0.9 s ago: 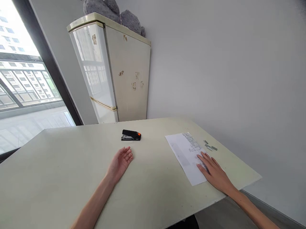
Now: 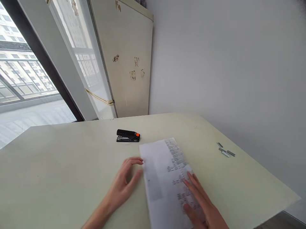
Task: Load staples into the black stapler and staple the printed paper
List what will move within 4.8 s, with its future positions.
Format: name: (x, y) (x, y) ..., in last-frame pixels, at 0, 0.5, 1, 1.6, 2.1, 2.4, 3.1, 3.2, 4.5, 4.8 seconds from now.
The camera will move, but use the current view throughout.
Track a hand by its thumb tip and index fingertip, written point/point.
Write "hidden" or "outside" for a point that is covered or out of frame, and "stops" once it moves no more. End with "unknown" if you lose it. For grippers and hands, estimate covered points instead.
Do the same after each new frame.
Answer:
black stapler with orange button: (128, 136) (128, 136) (128, 136) (128, 136) (128, 136) (128, 136) (128, 136) (128, 136) (139, 133) (157, 139)
printed white paper: (168, 184) (151, 180) (151, 175) (151, 175) (141, 181) (134, 183) (126, 186) (126, 187) (124, 193) (124, 193)
left hand: (142, 170)/(143, 165) (148, 185)/(152, 167) (147, 184)/(152, 167) (147, 183)/(151, 167) (139, 170)/(141, 170) (138, 169)/(136, 162) (131, 166)/(127, 159) (130, 166)/(127, 159) (125, 165)/(124, 161) (123, 164)/(123, 160)
right hand: (185, 203)/(185, 177) (150, 141)/(149, 131) (164, 132)/(167, 127) (162, 133)/(161, 128) (154, 152)/(150, 144) (152, 155)/(149, 146) (151, 159)/(147, 145) (150, 162)/(145, 148) (141, 134)/(142, 131) (159, 139)/(159, 136)

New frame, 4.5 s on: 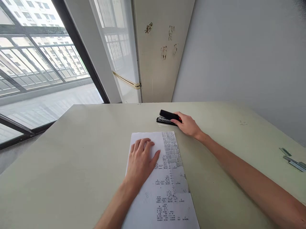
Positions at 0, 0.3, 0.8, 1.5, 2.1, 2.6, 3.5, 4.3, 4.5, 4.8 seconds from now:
black stapler with orange button: (169, 118) (192, 127) (223, 151) (222, 152) stops
printed white paper: (158, 178) (158, 178) (158, 169) (161, 162) (157, 161) stops
short strip of staples: (285, 152) (285, 152) (285, 152) (285, 152) (285, 152) (285, 152) (285, 152) (284, 143) (284, 141) (260, 134)
left hand: (157, 150)/(155, 146) (155, 149)/(155, 145) (159, 147)/(157, 142) (176, 145)/(177, 138) (174, 142)/(179, 135) (174, 142)/(179, 135) (206, 153)/(203, 150) (184, 155)/(185, 144) (182, 154)/(185, 145) (180, 155)/(183, 146)
right hand: (171, 120)/(171, 116) (195, 128)/(192, 124) (227, 152)/(221, 148) (240, 139)/(222, 147) (235, 139)/(223, 144) (236, 139)/(224, 145) (238, 144)/(228, 150) (279, 141)/(283, 134) (283, 145)/(285, 140) (261, 137)/(258, 134)

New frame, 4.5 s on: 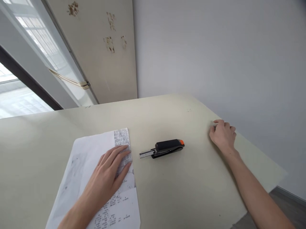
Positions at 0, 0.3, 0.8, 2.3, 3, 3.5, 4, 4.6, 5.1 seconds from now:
short strip of staples: (214, 124) (197, 123) (149, 120) (128, 159) (151, 154) (151, 153) (148, 155) (151, 165) (152, 166)
left hand: (130, 164)/(133, 152) (128, 166)/(131, 154) (125, 165)/(129, 155) (125, 164)/(130, 157) (146, 156)/(149, 155) (146, 156)/(150, 154) (143, 159)/(147, 155) (147, 172)/(149, 169) (149, 169)/(147, 169)
right hand: (213, 127)/(215, 123) (198, 125)/(197, 123) (150, 118)/(150, 116) (149, 137)/(149, 134) (151, 134)/(148, 129) (151, 135)/(149, 129) (149, 135)/(148, 131) (155, 132)/(154, 136) (160, 125)/(155, 135)

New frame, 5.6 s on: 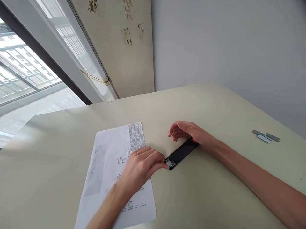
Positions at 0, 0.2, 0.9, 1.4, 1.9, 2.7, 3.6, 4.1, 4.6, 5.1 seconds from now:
black stapler with orange button: (183, 153) (181, 156) (180, 158) (178, 159) (180, 158) (180, 158) (177, 163) stops
printed white paper: (118, 172) (118, 172) (118, 172) (122, 181) (135, 186) (149, 188) (151, 188) stops
left hand: (168, 164)/(163, 164) (168, 163)/(161, 164) (166, 168)/(163, 161) (122, 131)/(119, 131) (132, 134)/(129, 142) (169, 202)/(172, 177) (171, 211)/(174, 180) stops
right hand: (176, 121)/(171, 135) (174, 124)/(169, 139) (170, 135)/(168, 144) (169, 140)/(168, 147) (169, 140)/(168, 146) (162, 146)/(155, 141) (153, 154)/(151, 144) (154, 154)/(153, 144) stops

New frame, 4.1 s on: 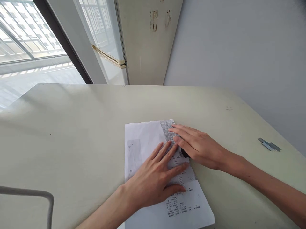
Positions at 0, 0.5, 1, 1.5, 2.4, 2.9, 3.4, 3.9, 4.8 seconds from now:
black stapler with orange button: (187, 153) (187, 153) (186, 153) (208, 145) (194, 150) (197, 149) (198, 136) (215, 124) (190, 133)
printed white paper: (161, 172) (161, 172) (161, 172) (161, 172) (140, 168) (134, 165) (148, 160) (203, 145) (219, 139)
left hand: (185, 192)/(189, 165) (186, 191)/(190, 166) (185, 191)/(189, 166) (184, 189)/(188, 164) (144, 165)/(147, 139) (105, 167)/(114, 146) (127, 173)/(130, 147) (198, 153)/(189, 129) (147, 126)/(149, 127)
right hand: (175, 138)/(168, 131) (174, 139)/(168, 132) (175, 139)/(168, 133) (170, 142)/(162, 130) (198, 136)/(194, 149) (193, 156)/(188, 148) (194, 140)/(190, 135) (210, 127)/(212, 120) (186, 138)/(184, 131)

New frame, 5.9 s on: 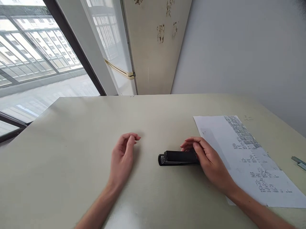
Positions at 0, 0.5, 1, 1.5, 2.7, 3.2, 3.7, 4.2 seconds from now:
black stapler with orange button: (181, 158) (181, 158) (185, 169) (183, 168) (185, 158) (184, 156) (165, 130) (140, 120)
short strip of staples: hidden (154, 158) (157, 157) (158, 154) hidden hidden (139, 157) (140, 156)
left hand: (133, 135)/(138, 139) (138, 136)/(143, 140) (143, 140)/(154, 144) (141, 140)/(153, 141) (153, 154)/(151, 140) (161, 162)/(163, 148) (138, 146)/(142, 143) (134, 141)/(146, 139)
right hand: (194, 141)/(185, 143) (180, 159)/(180, 151) (180, 159)/(176, 156) (180, 158)/(173, 155) (184, 158)/(185, 146) (183, 158)/(185, 144) (164, 133)/(165, 124) (141, 122)/(140, 116)

